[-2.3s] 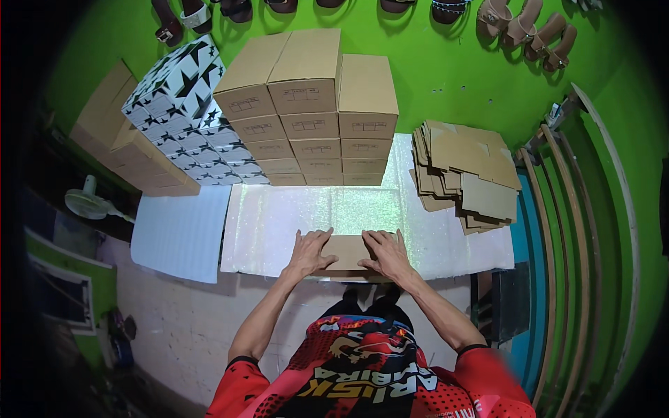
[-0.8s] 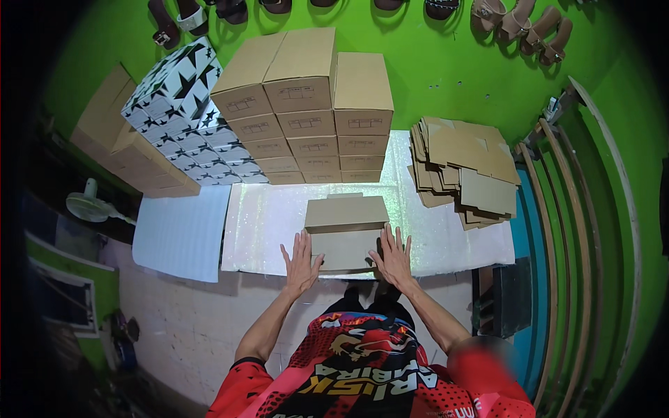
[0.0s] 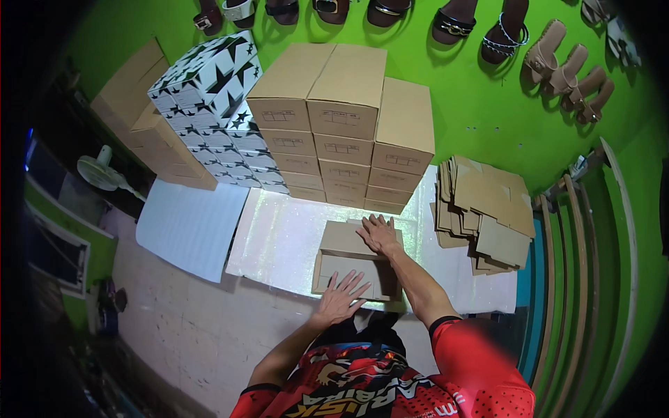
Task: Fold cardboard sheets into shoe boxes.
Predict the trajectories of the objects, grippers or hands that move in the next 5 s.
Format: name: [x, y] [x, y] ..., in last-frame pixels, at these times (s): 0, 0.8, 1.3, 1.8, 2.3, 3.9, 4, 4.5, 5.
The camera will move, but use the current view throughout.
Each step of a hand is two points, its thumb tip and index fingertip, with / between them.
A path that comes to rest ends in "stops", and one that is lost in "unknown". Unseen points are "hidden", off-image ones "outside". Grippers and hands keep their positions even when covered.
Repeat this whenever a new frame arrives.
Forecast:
brown cardboard shoe box: [359, 266] [357, 275] [360, 277] [359, 273] [358, 270] [388, 264] [407, 254] [416, 122] [409, 102]
left hand: [363, 302]/[369, 283] [355, 309]/[363, 295] [342, 304]/[343, 283] [342, 293]/[346, 274] [342, 279]/[342, 258] [361, 314]/[370, 295] [374, 308]/[385, 292] [394, 171]/[396, 134] [380, 133]/[389, 101]
right hand: [356, 230]/[363, 220] [370, 262]/[369, 252] [366, 299]/[370, 284] [368, 295]/[370, 283] [345, 284]/[350, 263] [369, 314]/[371, 297] [386, 309]/[388, 294] [415, 175]/[427, 141] [423, 141]/[417, 109]

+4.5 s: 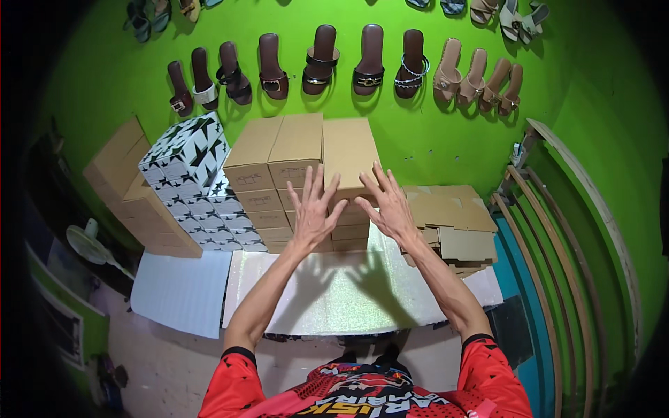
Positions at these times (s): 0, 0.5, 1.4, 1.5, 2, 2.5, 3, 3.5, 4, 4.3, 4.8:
brown cardboard shoe box: [351, 162] [346, 149] stops
brown cardboard shoe box sheet: [452, 217] [452, 217] [452, 217] [452, 217] [452, 217] [449, 221] [433, 249] [359, 309] [354, 311] [364, 310] [362, 311]
left hand: [344, 204]/[338, 175] [328, 179]/[330, 152] [323, 177]/[322, 150] [328, 179]/[326, 152] [414, 252]/[416, 230] [413, 238]/[399, 219] [391, 267]/[373, 258] [320, 322]/[306, 310] [325, 325]/[307, 311] [333, 318]/[318, 301] [372, 340]/[364, 320]
right hand: [359, 202]/[363, 175] [363, 177]/[352, 153] [338, 173]/[343, 145] [345, 176]/[353, 146] [443, 233]/[451, 221] [436, 224]/[444, 210] [415, 255]/[426, 237] [352, 320]/[358, 295] [356, 313]/[358, 289] [369, 307]/[370, 291] [371, 310]/[364, 297]

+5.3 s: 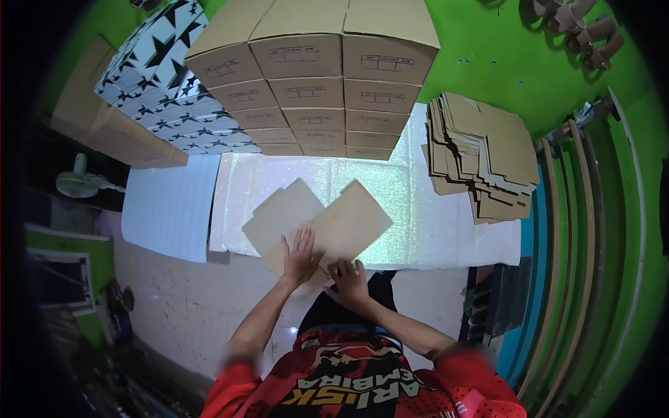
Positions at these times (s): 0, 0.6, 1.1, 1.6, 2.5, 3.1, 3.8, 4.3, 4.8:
brown cardboard shoe box sheet: [317, 232] [315, 233] [315, 231] [336, 234] [345, 234] [345, 233] [355, 247] [354, 243] [350, 243]
left hand: [323, 254]/[313, 230] [345, 272]/[335, 240] [335, 261]/[337, 240] [339, 259]/[324, 216] [301, 211]/[304, 207] [294, 217]/[295, 202] [295, 208]/[302, 200] [302, 202]/[302, 195] [292, 203]/[297, 201]
right hand: [330, 285]/[333, 266] [355, 264]/[340, 238] [350, 258]/[338, 241] [360, 242]/[342, 222] [348, 227]/[351, 193] [393, 201]/[402, 186] [407, 220]/[407, 216] [359, 243]/[376, 213] [336, 264]/[345, 234]

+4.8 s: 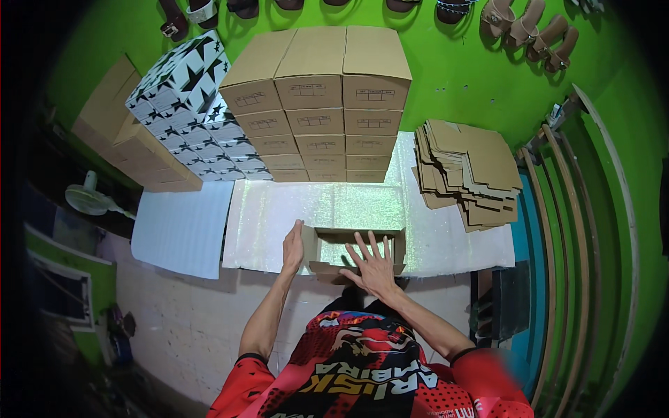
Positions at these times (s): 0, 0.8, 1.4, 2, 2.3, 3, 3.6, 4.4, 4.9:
left hand: [300, 221]/[303, 222] [347, 256]/[345, 236] [349, 248]/[347, 229] [351, 269]/[348, 245] [345, 271]/[341, 247] [360, 276]/[356, 246] [375, 272]/[377, 235] [354, 278]/[341, 251] [338, 267]/[322, 238]
right hand: [342, 272]/[348, 245] [353, 275]/[354, 251] [369, 269]/[381, 245] [352, 272]/[360, 247] [368, 270]/[375, 244] [385, 258]/[408, 233] [373, 268]/[387, 242] [373, 256]/[390, 230] [372, 256]/[389, 230]

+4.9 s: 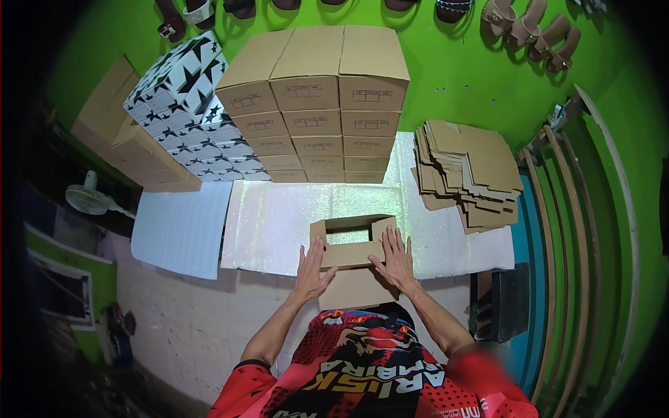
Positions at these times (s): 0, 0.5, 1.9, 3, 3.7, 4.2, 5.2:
left hand: [336, 268]/[319, 238] [339, 270]/[327, 240] [344, 258]/[335, 233] [350, 266]/[348, 244] [354, 269]/[347, 244] [343, 271]/[320, 230] [356, 268]/[352, 239]
right hand: [370, 257]/[387, 231] [358, 251]/[365, 216] [353, 258]/[354, 235] [348, 235]/[349, 211] [353, 241]/[353, 215] [344, 236]/[345, 208] [346, 236]/[348, 207]

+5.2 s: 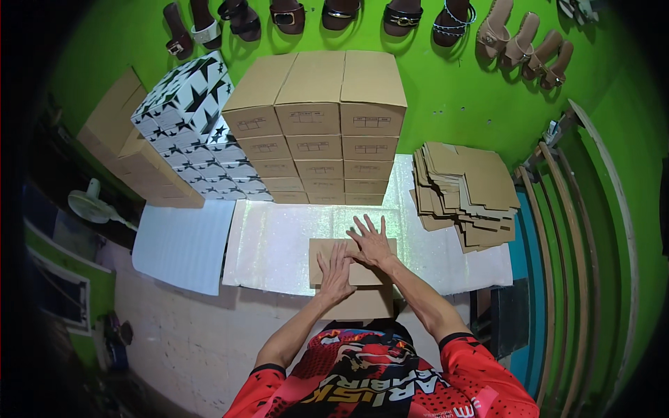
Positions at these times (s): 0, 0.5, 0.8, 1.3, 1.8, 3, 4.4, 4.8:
brown cardboard shoe box sheet: [352, 271] [357, 275] [356, 275] [356, 274] [361, 277] [366, 271] [364, 262] [361, 251]
left hand: [356, 287]/[352, 259] [359, 290]/[356, 261] [360, 290]/[356, 261] [358, 292]/[352, 256] [346, 290]/[333, 247] [341, 290]/[355, 240] [356, 279]/[355, 252] [350, 271]/[349, 264]
right hand: [347, 256]/[349, 228] [350, 255]/[352, 237] [359, 257]/[358, 238] [366, 259]/[369, 238] [348, 272]/[361, 244] [374, 281]/[375, 237] [366, 283]/[371, 252] [372, 275]/[373, 265]

